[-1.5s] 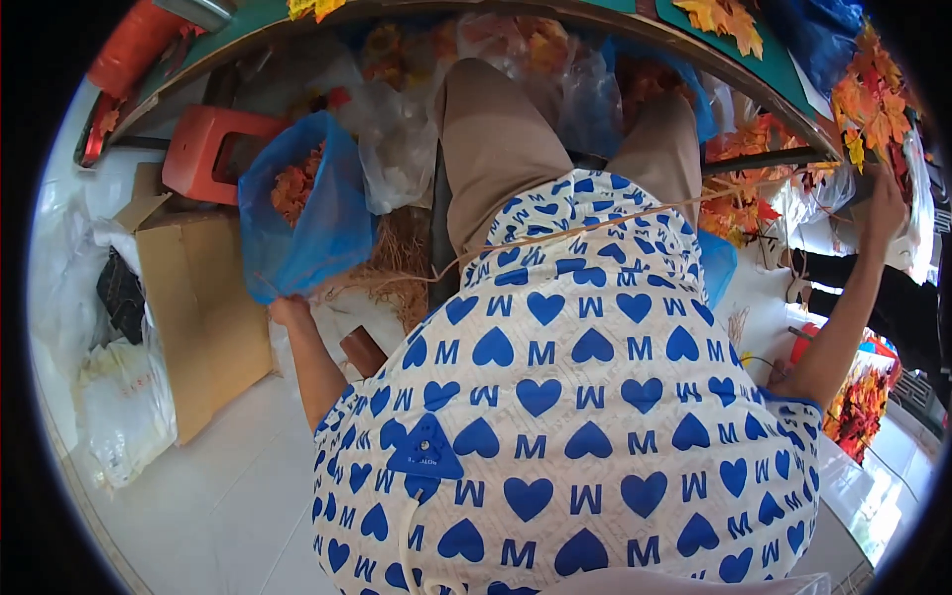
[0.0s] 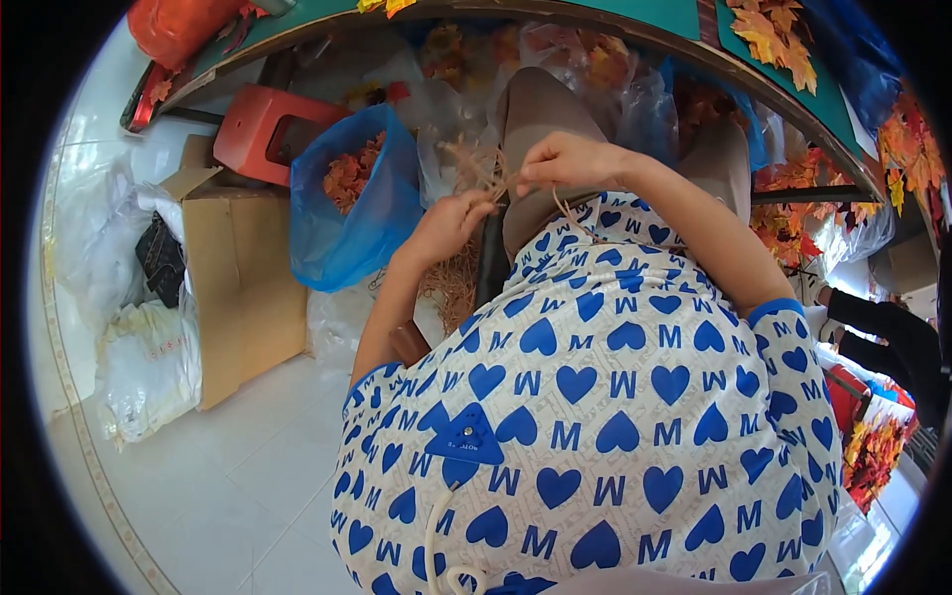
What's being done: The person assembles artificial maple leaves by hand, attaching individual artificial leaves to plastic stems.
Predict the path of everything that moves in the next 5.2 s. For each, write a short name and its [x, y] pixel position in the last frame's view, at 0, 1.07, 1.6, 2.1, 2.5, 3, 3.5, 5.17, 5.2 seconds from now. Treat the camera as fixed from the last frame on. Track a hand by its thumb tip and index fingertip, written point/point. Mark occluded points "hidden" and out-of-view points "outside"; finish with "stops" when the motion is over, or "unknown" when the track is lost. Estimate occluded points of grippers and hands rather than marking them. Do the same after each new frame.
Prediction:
brown branched plastic stem: [498, 181] [850, 157] [649, 100] [692, 117] [688, 106] [626, 73] [627, 96] [709, 89] [709, 90]
left hand: [488, 213]/[489, 207] [470, 210]/[479, 220] [640, 92]/[668, 117] [693, 101]/[711, 128] [682, 114]/[687, 105] [638, 84]/[634, 75] [635, 113]/[632, 105] [719, 45]/[711, 34] [719, 46]/[711, 35]
right hand: [522, 181]/[525, 195] [861, 146]/[840, 151] [721, 187]/[723, 176] [731, 79]/[712, 69] [712, 84]/[708, 84] outside outside [736, 44]/[715, 45] [736, 44]/[715, 45]

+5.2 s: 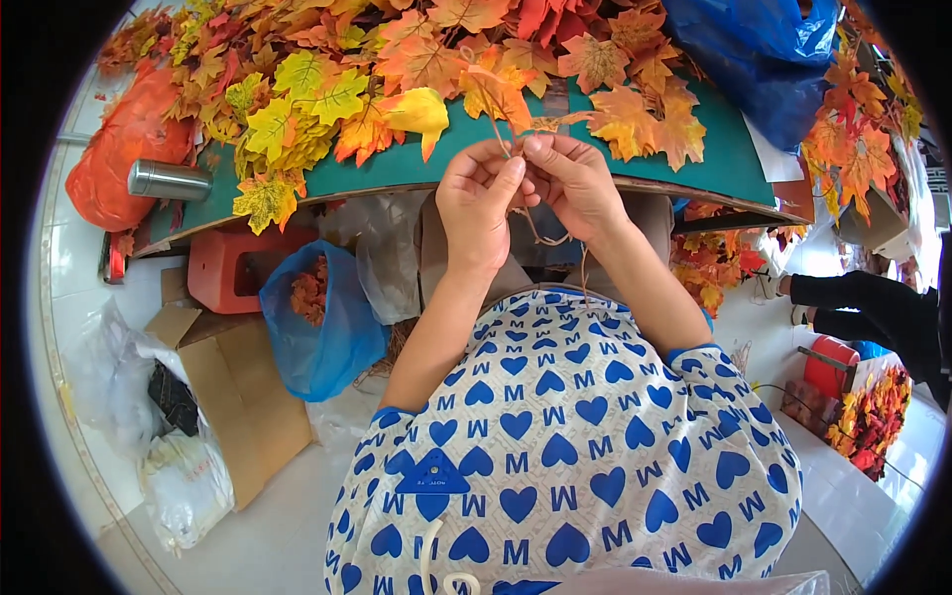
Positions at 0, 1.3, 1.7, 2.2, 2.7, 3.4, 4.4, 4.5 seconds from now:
brown branched plastic stem: [521, 201] [448, 238] [448, 255] [527, 244] [559, 251] [566, 260] [561, 201] [561, 201]
salmon-orange maple leaf: [498, 92] [402, 160] [407, 154] [483, 141] [565, 124] [533, 144] [477, 103] [480, 103]
small orange maple leaf: [558, 120] [454, 178] [452, 175] [523, 195] [563, 197] hidden [465, 189] [464, 185]
yellow-green maple leaf: hidden [268, 105] [292, 80] [494, 55] [538, 147] [489, 186] [542, 123] [542, 124]
yellow-green maple leaf: hidden hidden hidden [637, 64] [633, 185] [588, 193] [633, 174] [630, 172]
left hand: [517, 160]/[511, 148] [421, 200]/[437, 190] [412, 236]/[431, 182] [514, 215]/[504, 175] [543, 197]/[558, 173] [561, 221]/[554, 221] [559, 190]/[546, 171] [560, 190]/[546, 170]
right hand: [537, 138]/[522, 146] [402, 99]/[407, 97] [322, 83]/[313, 83] [574, 71]/[572, 60] [595, 183]/[591, 172] [565, 195]/[563, 182] [589, 166]/[583, 155] [587, 168]/[582, 156]

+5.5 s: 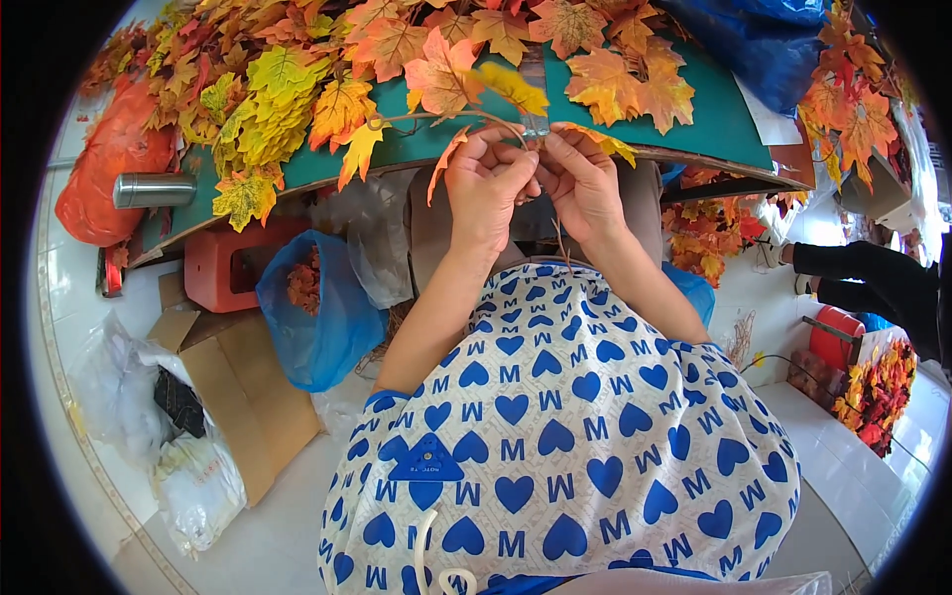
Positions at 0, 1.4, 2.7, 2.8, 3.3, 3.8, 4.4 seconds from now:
brown branched plastic stem: [535, 167] [536, 164] [533, 233] [526, 225] [510, 178] [558, 213] [589, 255]
salmon-orange maple leaf: [443, 73] [503, 57] [530, 149] [548, 128] [522, 80] [565, 108] [603, 167]
small orange maple leaf: [445, 161] [466, 136] [545, 185] [551, 189] [543, 161] [538, 182] [533, 199]
yellow-green maple leaf: [512, 86] [530, 95] [478, 203] [491, 182] [473, 146] [521, 168] [574, 211]
yellow-green maple leaf: [599, 141] [607, 154] [507, 312] [525, 283] [508, 227] [604, 253] [631, 267]
left hand: [533, 154]/[520, 133] [538, 148]/[530, 148] [510, 265]/[511, 253] [524, 260]/[522, 249] [489, 226]/[506, 193] [547, 260]/[561, 240] [572, 274]/[579, 271]
right hand: [558, 138]/[555, 128] [560, 146]/[556, 138] [578, 50]/[575, 37] [520, 16]/outside outside [426, 42]/[386, 25] [447, 165]/[430, 158]

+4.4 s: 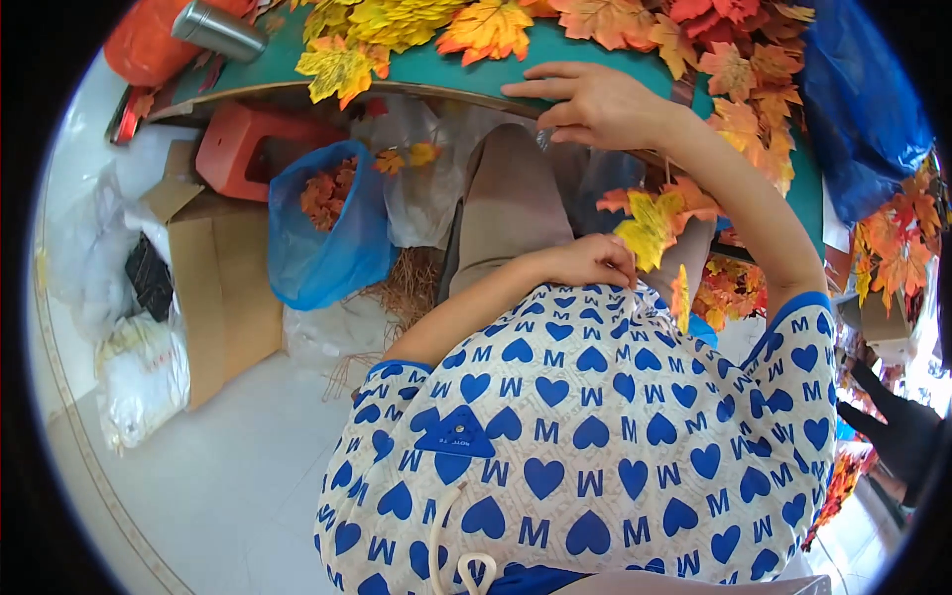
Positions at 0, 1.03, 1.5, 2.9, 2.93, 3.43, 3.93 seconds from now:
brown branched plastic stem: [647, 272] [621, 276] [643, 296] [690, 251] [697, 250] [671, 243] [649, 266]
salmon-orange maple leaf: [690, 201] hidden hidden hidden hidden [660, 166] [651, 154]
small orange maple leaf: [616, 201] [607, 249] [626, 263] [672, 208] [680, 215] [675, 224] hidden
yellow-green maple leaf: [649, 228] hidden hidden hidden hidden [625, 172] [582, 276]
yellow-green maple leaf: [680, 297] hidden hidden hidden hidden [718, 209] [693, 301]
sprig of yellow and orange leaves: [406, 156] [417, 149] [404, 160] outside outside hidden hidden
left hand: [625, 283]/[631, 283] [430, 164]/[426, 153] [404, 190]/[398, 175] outside [643, 12]/[640, 8] [666, 252]/[675, 222] [634, 295]/[637, 281]
right hand: [564, 134]/[551, 120] [638, 278]/[632, 261] [659, 288]/[657, 274] [721, 235]/[734, 212] [724, 233]/[740, 211] [736, 206]/[782, 197] [703, 220]/[657, 181]

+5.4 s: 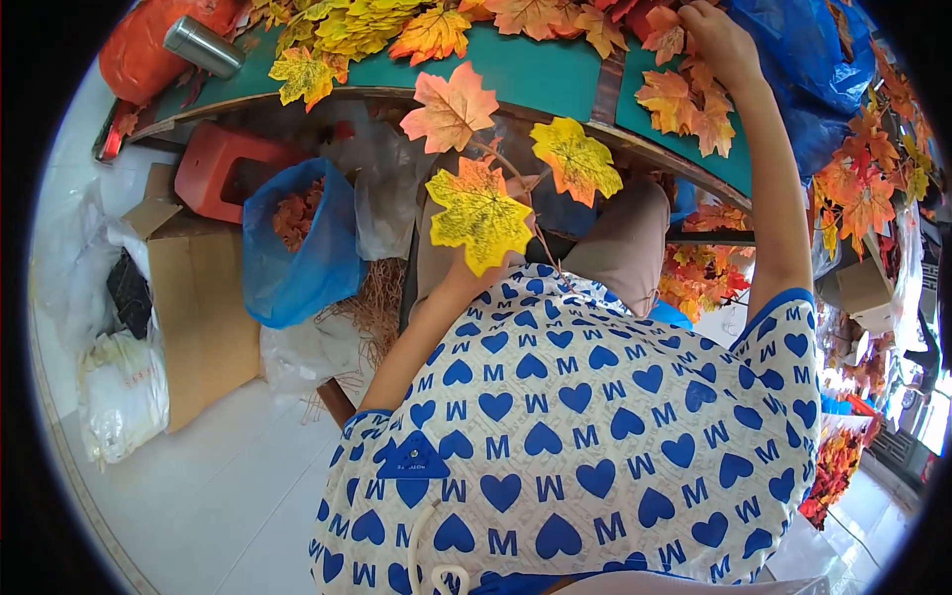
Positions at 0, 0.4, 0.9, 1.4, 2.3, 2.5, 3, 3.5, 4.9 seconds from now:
brown branched plastic stem: [513, 178] [522, 176] [525, 177] [480, 194] [481, 191] [484, 189] [497, 183] [536, 164] [521, 165]
salmon-orange maple leaf: [449, 107] [464, 105] [469, 109] [425, 148] [437, 155] [434, 137] [423, 125] [430, 89] hidden
yellow-green maple leaf: [479, 216] [504, 221] [512, 224] [420, 196] [427, 194] [427, 187] [415, 165] [461, 129] [407, 148]
yellow-green maple leaf: [576, 159] [581, 160] [576, 159] [490, 133] [497, 139] [506, 130] [501, 95] [527, 70] hidden
golden-orange maple leaf: hidden hidden hidden [608, 31] [613, 16] [655, 8] outside [561, 84] [448, 83]
brownish-orange maple leaf: hidden hidden hidden hidden hidden hidden [712, 15] [605, 137] [535, 81]
left hand: [530, 224]/[534, 192] [527, 216]/[526, 179] [522, 212]/[519, 185] [494, 203]/[478, 168] [497, 207]/[485, 175] [502, 200]/[487, 161] [506, 177]/[485, 132] [547, 153]/[521, 104] [482, 138]/[478, 119]
right hand: [700, 32]/[693, 22] [696, 45]/[680, 25] [681, 48]/[674, 24] [726, 37]/[722, 24] [627, 19]/[622, 10] [655, 8]/outside [672, 3]/outside [567, 133]/[564, 121] [530, 197]/[517, 184]

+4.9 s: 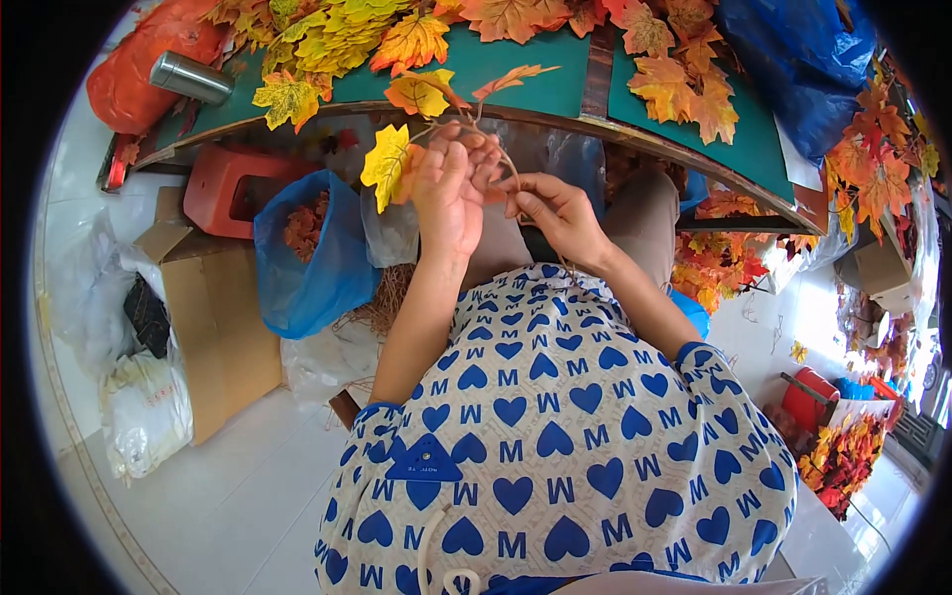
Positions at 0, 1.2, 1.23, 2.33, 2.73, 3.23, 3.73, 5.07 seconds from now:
brown branched plastic stem: [506, 167] [483, 215] [483, 211] [503, 192] [510, 192] [510, 193] [513, 193] [531, 199]
yellow-green maple leaf: [388, 164] [436, 187] [440, 183] [385, 172] [400, 188] [402, 187] [405, 190] [421, 192]
golden-orange maple leaf: [422, 92] [474, 143] [479, 140] [414, 122] [420, 134] [420, 133] [427, 136] [444, 140]
brownish-orange maple leaf: [510, 79] [508, 190] [516, 194] hidden hidden hidden hidden hidden
red-orange maple leaf: hidden hidden hidden [469, 125] [472, 125] [472, 129] [481, 129] [503, 126]
orange maple leaf: hidden outside outside [562, 133] [556, 137] [552, 140] [557, 148] [582, 168]
left hand: [461, 144]/[457, 125] [474, 212]/[482, 213] [475, 210]/[483, 209] [499, 176]/[487, 148] [506, 178]/[488, 148] [507, 175]/[488, 150] [513, 178]/[495, 148] [532, 180]/[519, 152]
right hand: [520, 198]/[505, 186] [549, 14]/outside [544, 6]/outside [525, 153]/[523, 147] [527, 154]/[525, 153] [525, 161]/[526, 160] [534, 157]/[525, 155] [552, 163]/[539, 166]

